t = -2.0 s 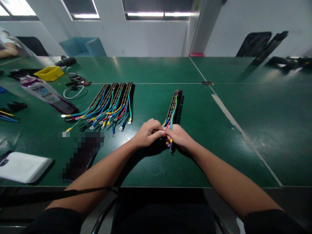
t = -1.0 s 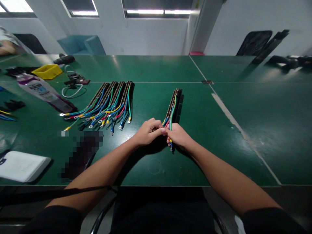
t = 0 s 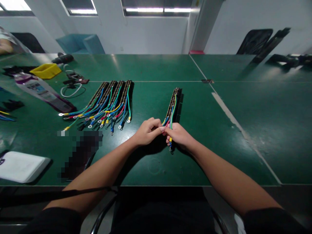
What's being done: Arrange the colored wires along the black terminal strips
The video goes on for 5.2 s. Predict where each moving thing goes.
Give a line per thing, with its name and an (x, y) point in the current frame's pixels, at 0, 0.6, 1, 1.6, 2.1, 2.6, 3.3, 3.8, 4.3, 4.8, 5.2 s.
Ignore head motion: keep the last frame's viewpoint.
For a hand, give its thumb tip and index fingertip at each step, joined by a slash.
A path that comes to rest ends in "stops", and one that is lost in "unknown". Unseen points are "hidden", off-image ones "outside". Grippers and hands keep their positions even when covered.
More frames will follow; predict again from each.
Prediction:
left hand: (165, 128)/(162, 133) (164, 136)/(160, 139) (164, 136)/(162, 137) (164, 138)/(162, 135) (165, 139)/(160, 136) (163, 134)/(159, 137) stops

